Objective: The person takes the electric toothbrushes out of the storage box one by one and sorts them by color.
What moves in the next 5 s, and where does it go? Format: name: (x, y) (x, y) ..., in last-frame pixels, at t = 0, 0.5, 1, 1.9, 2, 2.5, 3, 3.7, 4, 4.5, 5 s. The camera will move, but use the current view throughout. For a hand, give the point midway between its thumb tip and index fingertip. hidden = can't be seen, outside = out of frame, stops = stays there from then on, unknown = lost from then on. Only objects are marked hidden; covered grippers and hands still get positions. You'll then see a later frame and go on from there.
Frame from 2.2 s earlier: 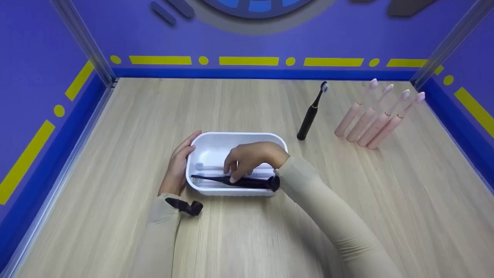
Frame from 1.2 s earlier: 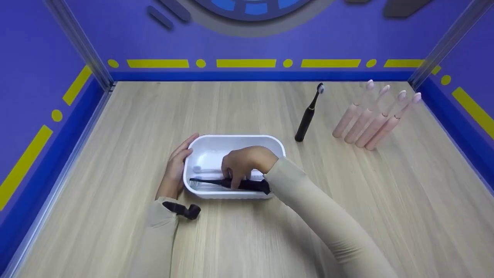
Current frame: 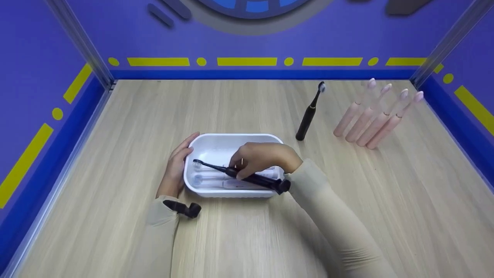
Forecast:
black electric toothbrush: (238, 174) (242, 168) (248, 162) (261, 155) (263, 153) (279, 137) (301, 122) (323, 116) stops
right hand: (240, 179) (243, 172) (250, 166) (265, 159) (266, 156) (283, 142) (304, 128) (324, 121) (328, 121) stops

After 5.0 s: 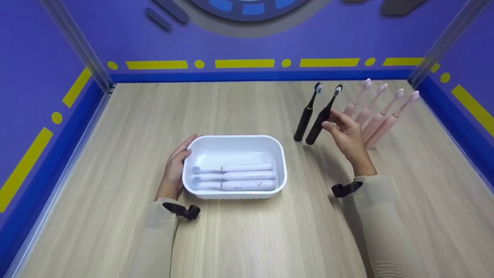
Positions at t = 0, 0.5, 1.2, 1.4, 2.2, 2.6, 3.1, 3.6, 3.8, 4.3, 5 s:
right hand: (326, 120) (324, 120) (321, 119) (320, 120) (321, 121) (321, 121) (322, 120) (324, 120) (325, 122) (331, 125) (307, 129)

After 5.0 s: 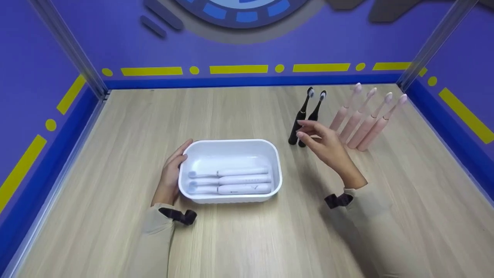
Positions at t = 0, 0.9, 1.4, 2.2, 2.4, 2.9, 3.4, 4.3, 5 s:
white electric toothbrush: (228, 172) (228, 172) (228, 172) (228, 172) (228, 172) (228, 173) (228, 173) (229, 169) (234, 161)
right hand: (301, 132) (259, 148) (243, 158) (239, 174) (239, 175) (238, 177) (239, 177) (239, 173) (244, 166)

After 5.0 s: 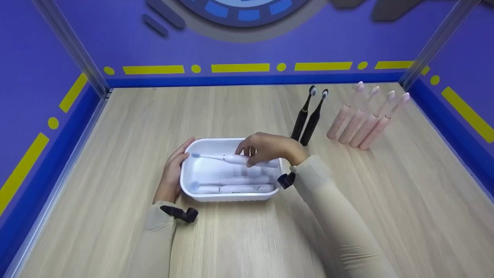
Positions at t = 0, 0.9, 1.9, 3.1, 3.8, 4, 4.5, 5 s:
white electric toothbrush: (235, 159) (254, 143) (298, 132) (337, 132) stops
right hand: (246, 165) (262, 151) (302, 142) (336, 141) (339, 142) (339, 142) (338, 143) (341, 140)

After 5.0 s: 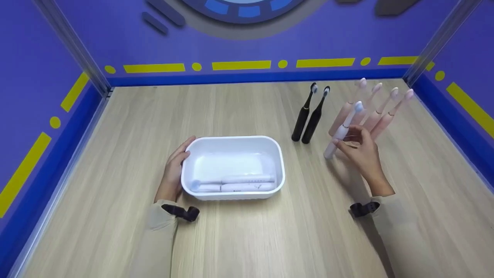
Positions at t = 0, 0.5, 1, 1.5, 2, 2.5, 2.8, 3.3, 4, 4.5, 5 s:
right hand: (343, 137) (354, 133) (342, 136) (314, 135) (287, 137) (262, 146) (253, 155) (244, 164) (236, 175) (238, 183) (239, 184)

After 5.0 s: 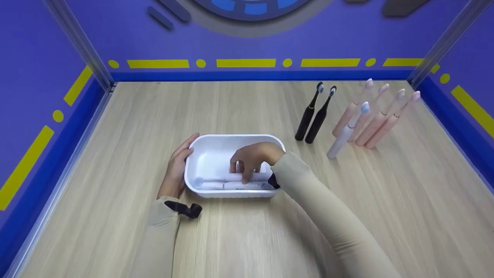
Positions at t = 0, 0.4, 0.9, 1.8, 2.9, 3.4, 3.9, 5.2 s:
white electric toothbrush: (235, 177) (235, 177) (236, 177) (235, 162) (271, 138) (297, 136) (317, 141) (368, 137)
right hand: (242, 182) (243, 182) (244, 182) (243, 167) (276, 149) (300, 146) (320, 150) (365, 146)

